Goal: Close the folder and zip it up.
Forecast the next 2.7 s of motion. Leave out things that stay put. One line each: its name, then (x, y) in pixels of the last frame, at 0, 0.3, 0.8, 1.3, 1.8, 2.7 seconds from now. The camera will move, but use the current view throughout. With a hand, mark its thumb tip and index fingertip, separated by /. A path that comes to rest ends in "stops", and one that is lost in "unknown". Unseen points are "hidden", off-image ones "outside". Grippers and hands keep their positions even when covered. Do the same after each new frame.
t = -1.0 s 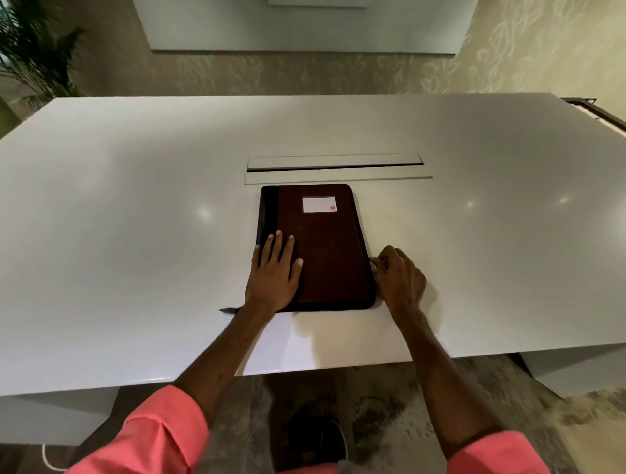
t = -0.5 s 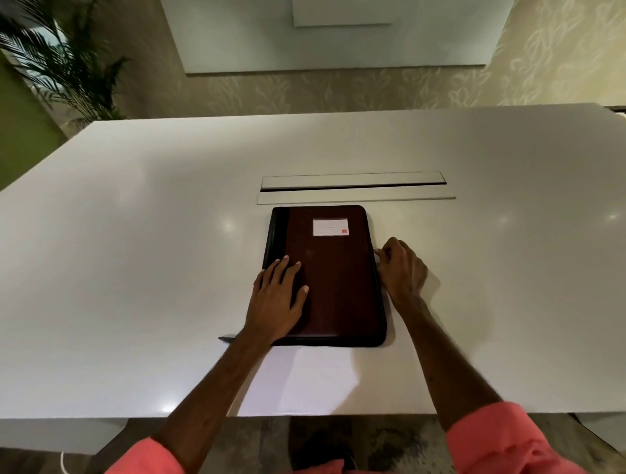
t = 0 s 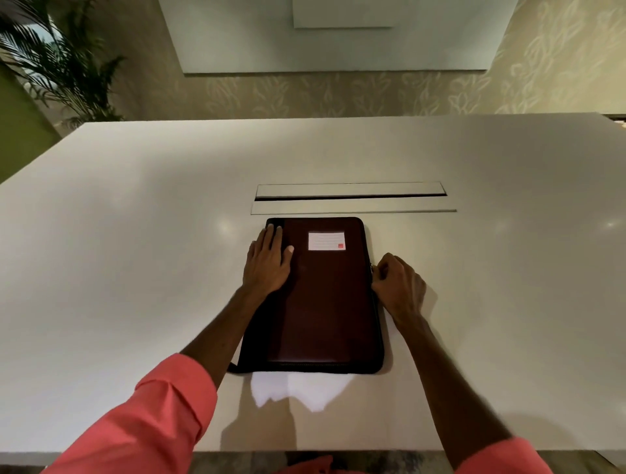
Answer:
small metal zipper pull: (374, 270) (373, 262) (368, 227) (353, 213) (313, 214) (274, 214)
right hand: (378, 270)/(383, 278) (379, 263)/(383, 269) (373, 226)/(377, 232) (353, 212)/(355, 214) (311, 212)/(315, 211) (275, 211)/(275, 207)

